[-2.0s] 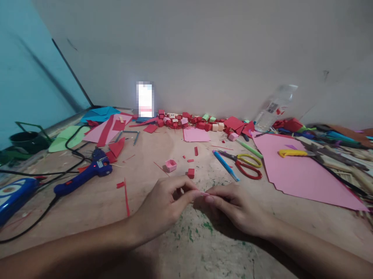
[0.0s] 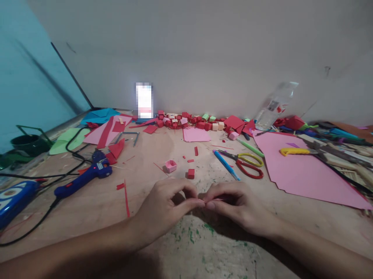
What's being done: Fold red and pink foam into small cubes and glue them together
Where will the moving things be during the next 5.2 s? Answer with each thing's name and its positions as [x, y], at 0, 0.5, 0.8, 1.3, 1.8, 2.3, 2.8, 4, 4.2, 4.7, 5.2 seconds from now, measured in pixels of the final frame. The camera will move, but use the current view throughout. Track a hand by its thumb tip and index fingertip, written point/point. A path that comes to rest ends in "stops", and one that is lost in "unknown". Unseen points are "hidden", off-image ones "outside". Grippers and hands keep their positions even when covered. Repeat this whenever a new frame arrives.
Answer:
pink foam strip: [205, 203] [204, 203] [204, 199] [204, 198] [202, 202] [204, 200] [201, 201] [203, 197] [204, 200] [203, 198] [201, 197]
left hand: [202, 201]/[197, 207] [203, 197]/[200, 206] [203, 199]/[202, 206] [203, 199]/[204, 207] [203, 206]/[201, 210] [205, 208]/[209, 207] [201, 204]/[205, 209] [202, 197]/[204, 205] [202, 198]/[201, 209] [199, 196]/[204, 204] [201, 201]/[206, 202]

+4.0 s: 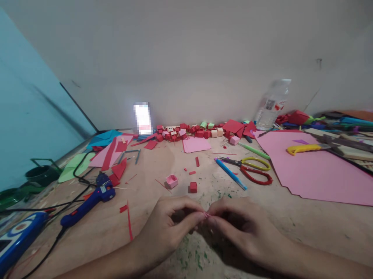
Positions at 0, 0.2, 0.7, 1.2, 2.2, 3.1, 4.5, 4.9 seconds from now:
pink foam strip: [207, 215] [207, 218] [206, 216] [204, 214] [205, 218] [207, 225] [203, 227] [203, 220]
left hand: [205, 215]/[208, 224] [205, 216]/[206, 229] [201, 214]/[208, 223] [205, 219]/[211, 220] [204, 222]/[207, 230] [208, 230]/[212, 236] [207, 239]/[202, 231] [204, 228]/[200, 223]

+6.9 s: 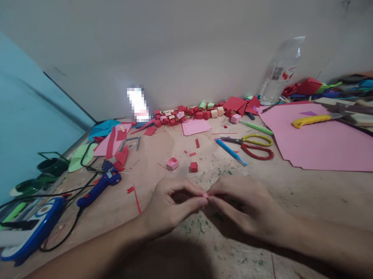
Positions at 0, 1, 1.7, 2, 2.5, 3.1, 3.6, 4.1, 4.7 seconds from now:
pink foam strip: [206, 195] [205, 204] [206, 199] [205, 198] [205, 193] [205, 192] [205, 190] [203, 187] [205, 191]
left hand: [206, 202]/[208, 203] [208, 211]/[206, 210] [210, 207]/[212, 202] [209, 205]/[208, 203] [207, 200]/[204, 199] [206, 196]/[202, 194] [206, 195]/[211, 192] [204, 191]/[207, 190] [208, 197]/[206, 196]
right hand: [210, 198]/[209, 207] [212, 203]/[211, 212] [210, 197]/[209, 205] [210, 196]/[205, 207] [207, 194]/[205, 205] [207, 195]/[206, 208] [207, 195]/[203, 203] [205, 195]/[200, 202] [207, 191]/[208, 201]

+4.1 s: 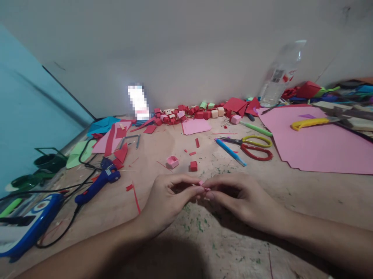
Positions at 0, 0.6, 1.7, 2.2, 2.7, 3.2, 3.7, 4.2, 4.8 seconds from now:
pink foam strip: [203, 186] [204, 190] [202, 192] [204, 193] [206, 188] [205, 182] [205, 178] [206, 188] [208, 195]
left hand: [204, 190]/[207, 189] [207, 196]/[206, 195] [208, 197]/[199, 198] [210, 200]/[205, 201] [209, 196]/[203, 195] [205, 191]/[198, 189] [202, 186]/[201, 183] [206, 194]/[209, 190] [206, 197]/[213, 199]
right hand: [205, 193]/[199, 201] [207, 190]/[207, 200] [205, 202]/[208, 216] [201, 193]/[203, 194] [206, 181]/[211, 184] [206, 177]/[215, 180] [207, 179]/[209, 179] [202, 193]/[206, 189] [204, 209]/[207, 200]

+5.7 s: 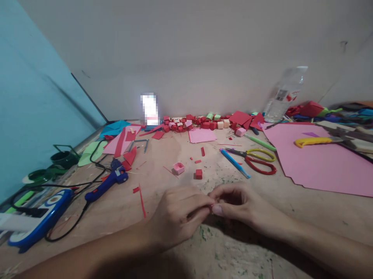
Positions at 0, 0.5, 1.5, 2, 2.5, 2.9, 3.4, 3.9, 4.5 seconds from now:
pink foam strip: [212, 208] [213, 208] [215, 209] [211, 198] [210, 186] [212, 188] [219, 183] [217, 187] [209, 205]
small open pink foam box: [178, 168] [178, 168] [178, 168] [178, 168] [178, 168] [178, 168] [179, 169] [211, 203] [210, 207]
left hand: [210, 206]/[217, 210] [214, 209]/[220, 212] [211, 209]/[219, 207] [209, 200]/[214, 200] [208, 190]/[205, 187] [192, 171]/[192, 165] [181, 173]/[189, 154] [208, 208]/[219, 198] [211, 217]/[216, 189]
right hand: [207, 210]/[207, 213] [207, 218]/[216, 219] [209, 219]/[210, 220] [210, 204]/[209, 200] [213, 187]/[211, 191] [213, 187]/[210, 191] [220, 180]/[215, 177] [221, 186]/[219, 189] [214, 206]/[213, 219]

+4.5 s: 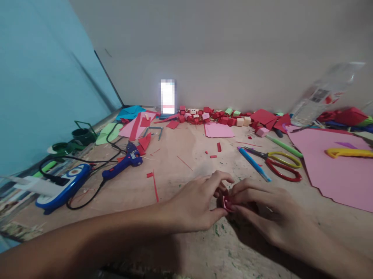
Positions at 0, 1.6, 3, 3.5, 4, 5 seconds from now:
blue hot glue gun: [125, 162] [125, 162] [123, 159] [92, 158] [177, 156] [197, 173]
flat red foam scrap: [140, 150] [140, 150] [140, 150] [121, 133] [198, 145] [220, 173]
left hand: [226, 214]/[236, 187] [227, 217]/[240, 181] [127, 163]/[128, 157] [115, 155]/[116, 155] [195, 159]/[197, 152] [194, 180]/[201, 169]

